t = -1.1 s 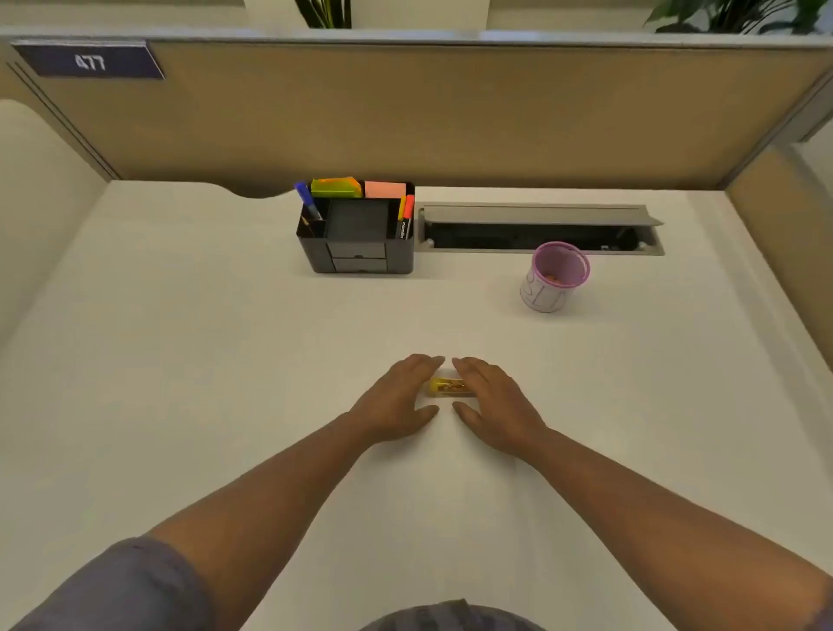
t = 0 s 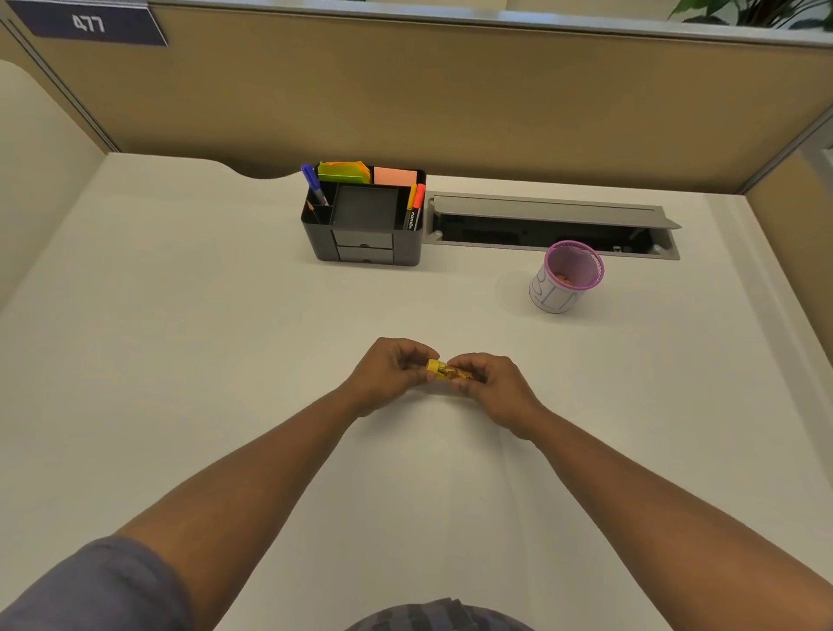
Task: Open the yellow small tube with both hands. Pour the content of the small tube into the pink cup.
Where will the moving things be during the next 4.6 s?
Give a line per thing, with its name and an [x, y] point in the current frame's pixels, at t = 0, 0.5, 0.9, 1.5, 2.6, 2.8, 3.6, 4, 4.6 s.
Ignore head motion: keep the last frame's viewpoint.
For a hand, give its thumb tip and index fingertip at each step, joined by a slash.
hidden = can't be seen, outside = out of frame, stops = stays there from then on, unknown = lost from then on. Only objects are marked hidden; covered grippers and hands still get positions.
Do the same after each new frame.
small translucent yellow tube: [454, 372] [449, 364] [458, 363] [583, 282] [596, 274] [588, 272] [593, 266] [591, 265] [590, 256]
small yellow tube cap: [433, 367] [428, 354] [429, 353] [448, 337] stops
left hand: [430, 378]/[435, 362] [428, 367]/[431, 352] [430, 364]/[431, 350] [455, 338]/[448, 335] stops
right hand: [454, 382]/[448, 367] [452, 380]/[449, 364] [459, 381]/[457, 366] [584, 288]/[592, 273] [589, 271]/[593, 263] [585, 266]/[592, 262] [586, 269]/[592, 254] [586, 269]/[590, 255] [590, 255]/[601, 225]

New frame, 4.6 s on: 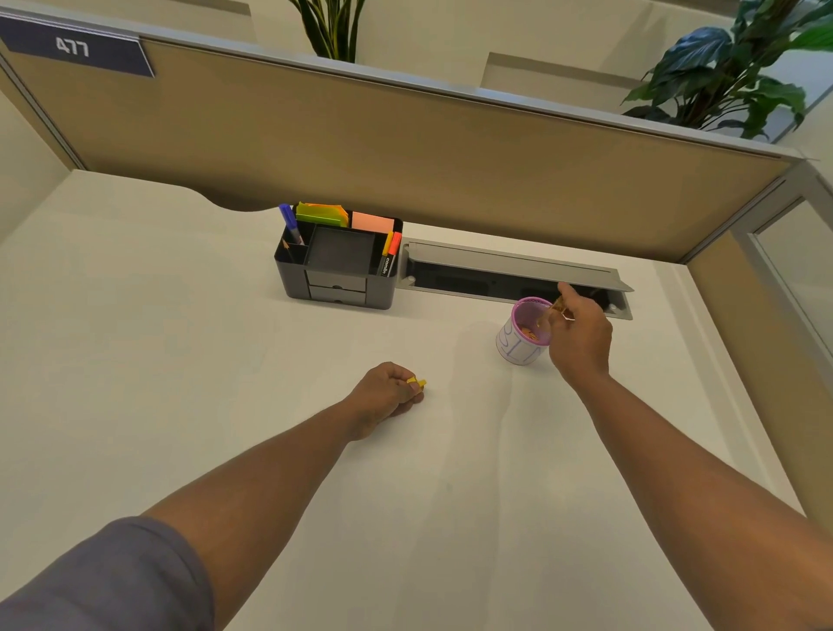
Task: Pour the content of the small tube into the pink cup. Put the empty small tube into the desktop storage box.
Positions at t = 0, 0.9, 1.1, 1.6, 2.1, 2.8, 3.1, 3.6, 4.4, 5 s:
small translucent yellow tube: [553, 314] [548, 314] [549, 316] [553, 315] [470, 359] [422, 389] [419, 389] [416, 391] [369, 292] [341, 252]
small yellow tube cap: [416, 383] [416, 382] [417, 383] [417, 383] [398, 360] [393, 383] [391, 384] [391, 384] [348, 280] [322, 247]
left hand: [418, 386]/[414, 383] [419, 385]/[413, 383] [418, 385]/[414, 383] [420, 388]/[414, 383] [396, 366]/[396, 353] [390, 390]/[396, 373] [389, 391]/[394, 374] [389, 389]/[397, 375] [323, 382]/[341, 367] [332, 345]/[349, 327]
right hand: [554, 313]/[564, 286] [546, 310]/[556, 298] [547, 312]/[553, 304] [556, 316]/[576, 303] [481, 367]/[490, 355] [439, 394]/[444, 381] [435, 396]/[438, 384] [429, 400]/[433, 391] [379, 299]/[378, 294] [355, 259]/[352, 252]

